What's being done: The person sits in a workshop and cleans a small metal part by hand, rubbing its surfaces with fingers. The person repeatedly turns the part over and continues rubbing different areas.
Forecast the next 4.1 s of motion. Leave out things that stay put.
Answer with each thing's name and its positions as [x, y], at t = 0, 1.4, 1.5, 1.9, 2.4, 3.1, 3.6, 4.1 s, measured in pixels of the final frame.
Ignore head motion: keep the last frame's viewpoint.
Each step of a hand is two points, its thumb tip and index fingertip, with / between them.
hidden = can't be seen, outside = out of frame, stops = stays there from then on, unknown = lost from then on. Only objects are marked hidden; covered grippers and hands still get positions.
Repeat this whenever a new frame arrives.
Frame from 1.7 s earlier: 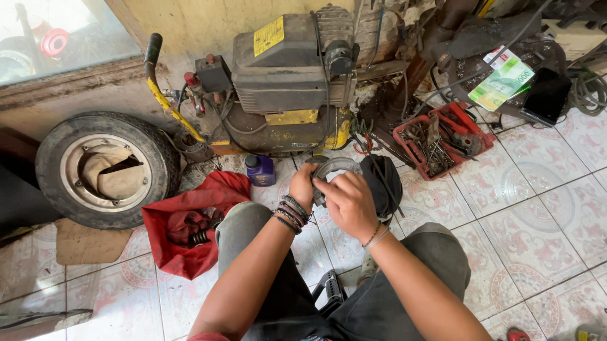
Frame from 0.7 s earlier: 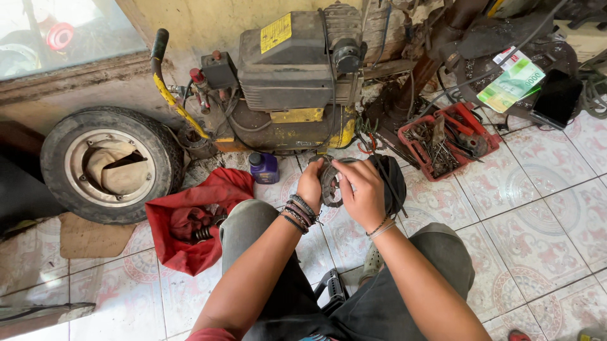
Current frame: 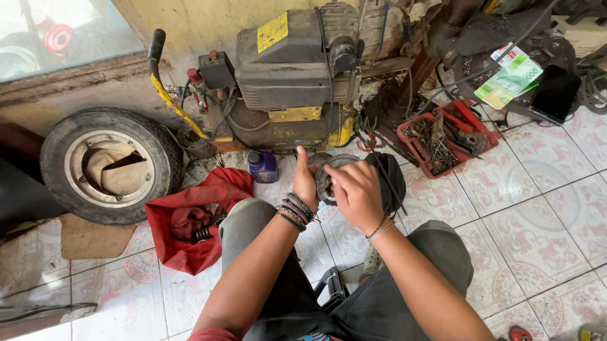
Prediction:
right hand: [338, 183]/[325, 174] [327, 196]/[314, 186] [338, 181]/[329, 170] [341, 179]/[330, 167] [329, 194]/[316, 186] [339, 181]/[329, 168] [342, 176]/[334, 162] [348, 167]/[347, 152]

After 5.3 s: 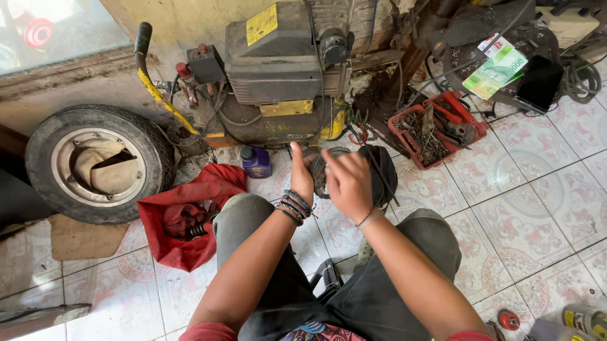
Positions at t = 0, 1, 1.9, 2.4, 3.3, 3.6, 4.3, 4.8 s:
right hand: [330, 172]/[321, 155] [327, 179]/[313, 164] [332, 170]/[329, 153] [323, 187]/[311, 173] [324, 190]/[307, 179] [325, 189]/[309, 179] [329, 181]/[313, 174] [330, 181]/[312, 171]

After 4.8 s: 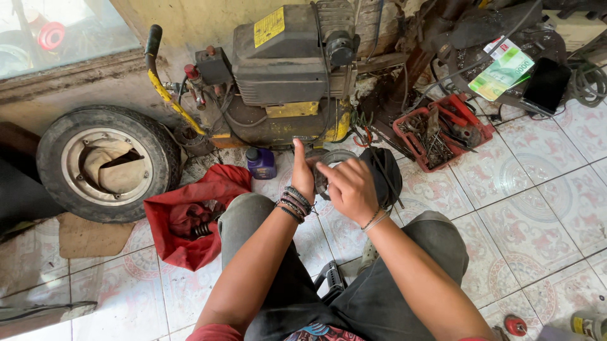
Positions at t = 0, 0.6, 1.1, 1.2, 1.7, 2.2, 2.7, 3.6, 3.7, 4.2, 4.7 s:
curved grey metal brake shoe: [330, 157] [329, 157] [330, 157] [326, 159] [329, 155] [321, 151] [307, 144] [304, 145] [300, 143] [302, 142] [305, 145]
small dark strip of sandpaper: hidden hidden hidden hidden [358, 146] [348, 158] hidden hidden hidden hidden hidden
left hand: [296, 144]/[322, 163] [296, 144]/[327, 167] [296, 141]/[325, 160] [299, 146]/[333, 167] [307, 147]/[332, 165] [313, 150]/[321, 156] [297, 150]/[310, 147] [295, 151]/[307, 157] [290, 148]/[306, 156] [293, 150]/[302, 151] [295, 150]/[306, 158]
right hand: [335, 181]/[318, 170] [338, 178]/[321, 166] [338, 179]/[320, 170] [351, 164]/[341, 151] [362, 163]/[361, 147] [349, 171]/[349, 155] [333, 183]/[321, 179] [330, 183]/[317, 181] [332, 183]/[318, 181] [334, 182]/[319, 181] [329, 186]/[318, 184]

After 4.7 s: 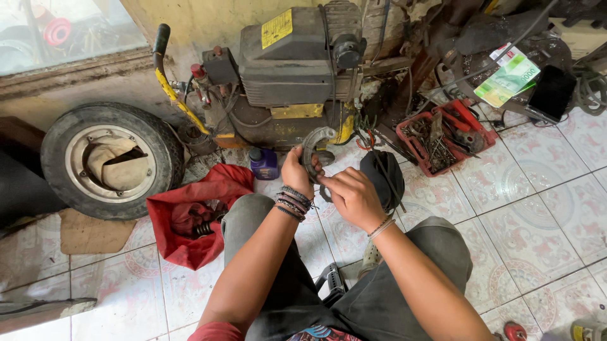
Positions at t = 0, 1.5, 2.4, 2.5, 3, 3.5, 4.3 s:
curved grey metal brake shoe: [309, 148] [299, 142] [286, 140] [292, 143] [302, 144] [309, 144] [316, 146]
small dark strip of sandpaper: hidden [318, 173] [331, 169] [330, 175] [338, 183] stops
left hand: [299, 153]/[310, 161] [290, 152]/[300, 150] [278, 148]/[291, 149] [285, 148]/[299, 157] [295, 150]/[300, 159] [302, 151]/[308, 159] [311, 155]/[316, 160]
right hand: [334, 190]/[323, 187] [337, 186]/[323, 183] [352, 181]/[336, 177] [344, 183]/[334, 179] [333, 184]/[331, 183] [337, 184]/[338, 186] [335, 185]/[337, 189]

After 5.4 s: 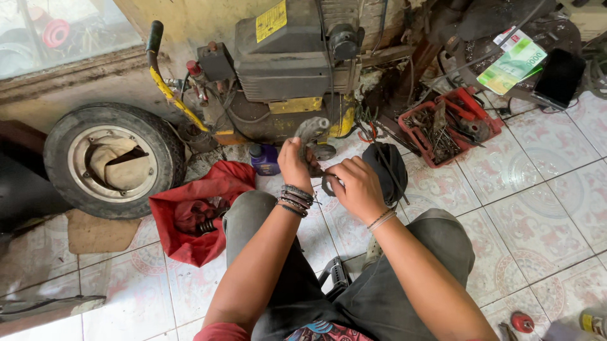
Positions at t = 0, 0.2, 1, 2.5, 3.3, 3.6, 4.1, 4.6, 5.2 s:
curved grey metal brake shoe: [305, 136] [302, 136] [307, 136] [305, 134] [312, 137] [309, 136] [311, 135] [311, 135] [320, 137]
small dark strip of sandpaper: [328, 175] [327, 174] [329, 175] [341, 174] [332, 178] [335, 177] [334, 175] [337, 174] [366, 154]
left hand: [299, 145]/[305, 153] [296, 142]/[301, 153] [300, 144]/[308, 149] [295, 142]/[302, 152] [306, 145]/[312, 151] [303, 145]/[309, 150] [301, 145]/[308, 150] [302, 144]/[309, 149] [315, 146]/[320, 154]
right hand: [331, 181]/[330, 180] [332, 179]/[329, 176] [331, 181]/[328, 177] [344, 180]/[339, 179] [331, 184]/[326, 181] [338, 181]/[333, 180] [343, 182]/[339, 181] [344, 180]/[340, 177] [362, 158]/[361, 151]

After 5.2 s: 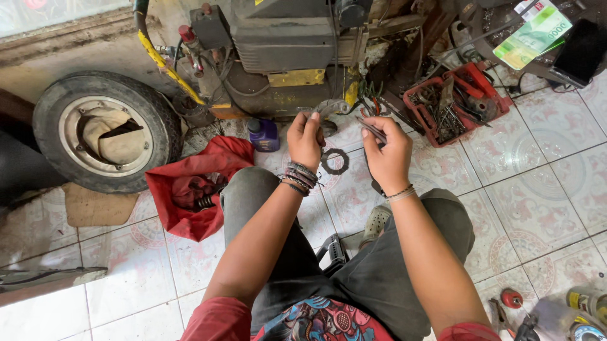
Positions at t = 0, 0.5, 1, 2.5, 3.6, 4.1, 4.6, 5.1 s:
curved grey metal brake shoe: [323, 111] [333, 116] [341, 121] [343, 125] stops
left hand: [317, 121]/[322, 129] [330, 128]/[330, 130] [341, 133]/[334, 133] [345, 136]/[336, 134] stops
right hand: [367, 134]/[366, 126] [366, 135]/[361, 128] [368, 134]/[371, 130] [364, 138]/[371, 143] [361, 138]/[369, 145] [357, 145]/[368, 139] [365, 136]/[368, 153] [364, 142]/[366, 147]

